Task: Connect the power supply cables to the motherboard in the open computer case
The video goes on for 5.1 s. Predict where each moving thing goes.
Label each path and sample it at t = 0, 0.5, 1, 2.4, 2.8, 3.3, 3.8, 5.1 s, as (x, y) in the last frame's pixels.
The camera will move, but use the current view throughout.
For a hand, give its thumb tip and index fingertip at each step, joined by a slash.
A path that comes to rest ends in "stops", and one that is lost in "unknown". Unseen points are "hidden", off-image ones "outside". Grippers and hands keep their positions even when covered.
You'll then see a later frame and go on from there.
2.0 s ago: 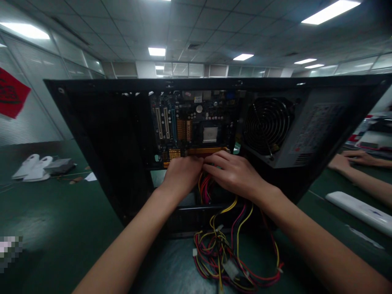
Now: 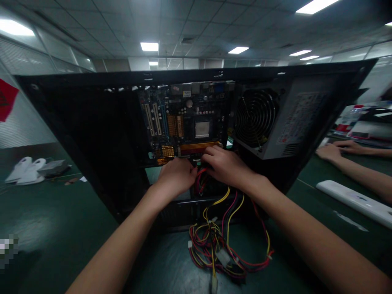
multicolored power cable bundle with black connector: (200, 178) (203, 179) (204, 179) (203, 179) (202, 179) (204, 177) (207, 175) (211, 173)
left hand: (199, 168)/(193, 177) (198, 171)/(193, 175) (199, 174)/(196, 175) (196, 170)/(193, 174) (196, 170)/(193, 174) (197, 170)/(193, 175) (201, 169)/(196, 175) (204, 169)/(208, 165)
right hand: (210, 166)/(207, 164) (210, 168)/(206, 167) (211, 170)/(206, 169) (209, 168)/(206, 164) (207, 167)/(205, 164) (215, 163)/(209, 164) (217, 160)/(215, 159) (219, 160)/(220, 161)

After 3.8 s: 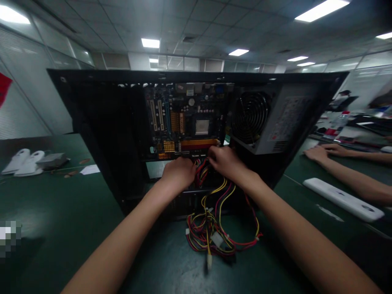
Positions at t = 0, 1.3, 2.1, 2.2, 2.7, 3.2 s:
multicolored power cable bundle with black connector: (201, 171) (204, 169) (203, 170) (204, 169) (203, 170) (209, 172)
left hand: (195, 165)/(190, 171) (198, 165)/(202, 162) (198, 165)/(202, 162) (198, 165)/(202, 163) (200, 163)/(202, 163) (209, 168)/(206, 170)
right hand: (210, 158)/(209, 157) (212, 157)/(213, 158) (212, 158)/(213, 159) (212, 158)/(213, 159) (212, 158)/(213, 160) (210, 161)/(210, 165)

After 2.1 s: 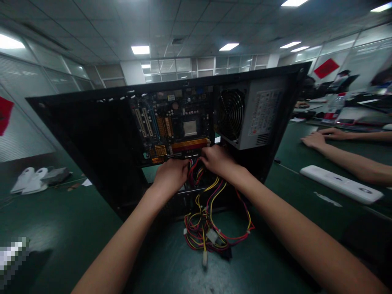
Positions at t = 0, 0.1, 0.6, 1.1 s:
left hand: (187, 166)/(192, 163) (187, 166)/(192, 164) (189, 165)/(192, 164) (197, 168)/(195, 171)

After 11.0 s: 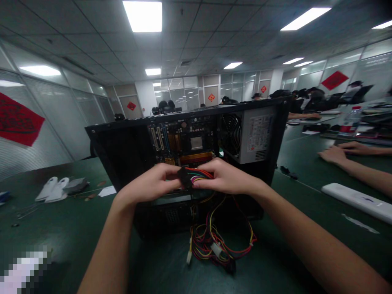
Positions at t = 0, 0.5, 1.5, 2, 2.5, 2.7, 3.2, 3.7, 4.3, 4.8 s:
multicolored power cable bundle with black connector: (195, 176) (203, 169) (205, 169) (205, 165) (202, 167) (202, 170) (204, 183) (201, 182) (200, 184) (198, 183)
left hand: (190, 184)/(194, 184) (193, 176)/(195, 175) (198, 174)/(195, 145) (197, 178)/(198, 148) (201, 181)/(199, 158) (197, 179)/(193, 156) (195, 175)/(197, 163) (199, 173)/(197, 184) (197, 175)/(195, 183) (196, 175)/(194, 181)
right hand: (192, 188)/(197, 188) (198, 162)/(206, 171) (197, 159)/(200, 173) (193, 172)/(197, 178) (194, 172)/(195, 180) (202, 157)/(195, 158) (199, 175)/(188, 173) (201, 169)/(200, 170) (205, 174)/(203, 172) (205, 174)/(203, 172)

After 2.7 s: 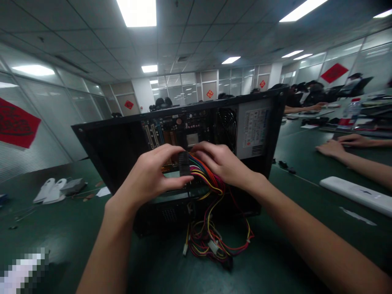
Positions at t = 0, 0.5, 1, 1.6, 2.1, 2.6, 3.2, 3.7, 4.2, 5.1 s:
multicolored power cable bundle with black connector: (196, 167) (199, 180) (197, 179) stops
left hand: (191, 177)/(186, 153) (189, 173)/(192, 160) (195, 170)/(193, 182) (193, 172)/(192, 181) (192, 172)/(191, 179) (190, 171)/(188, 177) (190, 172)/(188, 178) stops
right hand: (196, 155)/(189, 155) (193, 173)/(183, 171) (197, 166)/(197, 168) (201, 171)/(199, 169) (201, 171)/(200, 170) (200, 171)/(199, 170) (200, 171)/(199, 169) (202, 172)/(199, 168) (199, 171)/(195, 166) (199, 172)/(195, 165)

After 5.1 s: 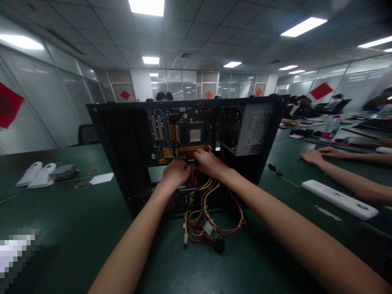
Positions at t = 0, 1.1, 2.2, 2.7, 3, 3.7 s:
left hand: (191, 166)/(189, 172) (190, 164)/(189, 167) (193, 165)/(195, 166) (194, 166)/(196, 166) (194, 166)/(197, 165) (192, 166)/(193, 165)
right hand: (198, 166)/(195, 160) (205, 163)/(200, 161) (205, 161)/(204, 162) stops

